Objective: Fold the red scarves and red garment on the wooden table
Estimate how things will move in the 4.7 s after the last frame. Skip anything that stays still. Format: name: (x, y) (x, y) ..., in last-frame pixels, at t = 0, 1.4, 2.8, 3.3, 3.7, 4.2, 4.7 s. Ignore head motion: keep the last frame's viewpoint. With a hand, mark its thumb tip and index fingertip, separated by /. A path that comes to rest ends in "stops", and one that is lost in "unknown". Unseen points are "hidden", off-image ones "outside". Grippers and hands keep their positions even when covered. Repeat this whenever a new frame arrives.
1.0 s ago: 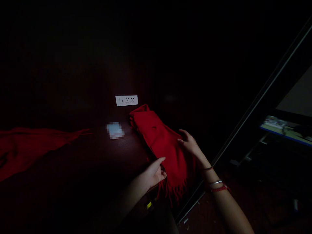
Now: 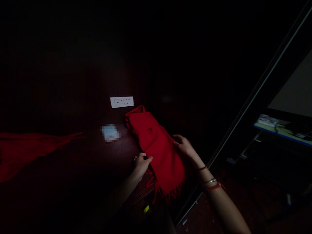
left hand: (153, 158)/(150, 158) (154, 165)/(151, 168) (163, 157)/(155, 143) (155, 167)/(152, 151) (149, 148)/(145, 141) (142, 134)/(141, 138) unknown
right hand: (175, 143)/(172, 136) (172, 150)/(171, 140) (161, 128)/(160, 123) (154, 138)/(153, 129) (156, 142)/(157, 131) (160, 126)/(159, 127) (163, 125)/(160, 125)

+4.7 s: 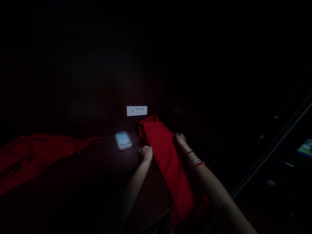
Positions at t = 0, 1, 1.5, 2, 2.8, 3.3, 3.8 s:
long red fringed scarf: (33, 154) (33, 154) (33, 154) (33, 154) (15, 158) (3, 160) (89, 151)

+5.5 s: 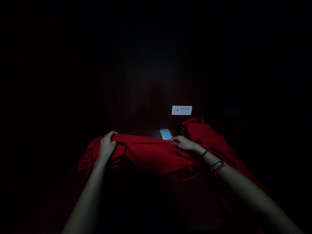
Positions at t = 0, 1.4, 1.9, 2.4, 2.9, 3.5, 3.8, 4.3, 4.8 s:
long red fringed scarf: (144, 153) (149, 125) (149, 157) (147, 159) (147, 161) (148, 138) (150, 145) (153, 150) (149, 132)
left hand: (113, 141)/(119, 135) (88, 114)/(92, 112) (129, 146)/(127, 140) (139, 158)/(138, 150) (123, 149)/(126, 149) (102, 135)/(100, 132) unknown
right hand: (172, 144)/(172, 146) (210, 114)/(208, 114) (188, 140)/(187, 141) (172, 161)/(168, 158) (186, 148)/(179, 143) (195, 122)/(194, 122) (192, 117)/(190, 115) (197, 133)/(189, 125) (198, 132)/(194, 130)

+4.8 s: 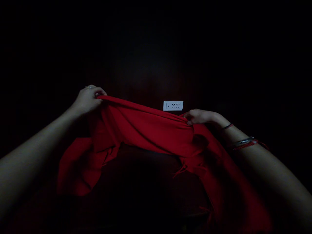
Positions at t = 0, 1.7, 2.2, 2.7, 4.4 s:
long red fringed scarf: (139, 127) (142, 139) (139, 144) (136, 154) (125, 150)
left hand: (103, 98)/(105, 96) (89, 120)/(87, 116) unknown
right hand: (188, 124)/(185, 123) (202, 103)/(203, 103) (206, 142)/(208, 145) (194, 139)/(192, 133) (198, 137)/(194, 131)

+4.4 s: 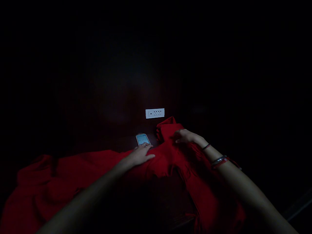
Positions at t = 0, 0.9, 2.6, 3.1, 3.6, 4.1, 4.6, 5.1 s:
left hand: (152, 154)/(151, 146) (160, 158)/(160, 147) (159, 181)/(164, 165) (162, 148)/(164, 143) (155, 147)/(156, 150) (158, 145)/(159, 149) (155, 148)/(158, 149) (151, 149)/(154, 150)
right hand: (178, 142)/(175, 136) (170, 147)/(169, 144) (184, 170)/(180, 170) (189, 131)/(189, 128) (180, 132)/(182, 134) (170, 154)/(163, 141) (171, 144)/(171, 147) (175, 135)/(172, 137)

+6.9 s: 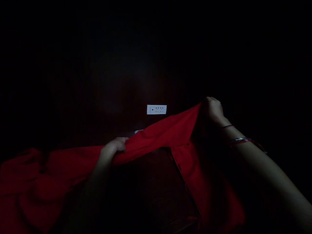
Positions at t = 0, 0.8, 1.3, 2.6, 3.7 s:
long red fringed scarf: (88, 162) (94, 160) (95, 160) (110, 145) (97, 160)
left hand: (125, 149)/(129, 141) (150, 136)/(150, 138) (151, 144)/(151, 145) (130, 117)/(132, 111) (135, 150)/(135, 147)
right hand: (206, 104)/(203, 103) (209, 100)/(205, 99) (209, 98)/(206, 98) (196, 97)/(192, 97) (168, 134)/(167, 135)

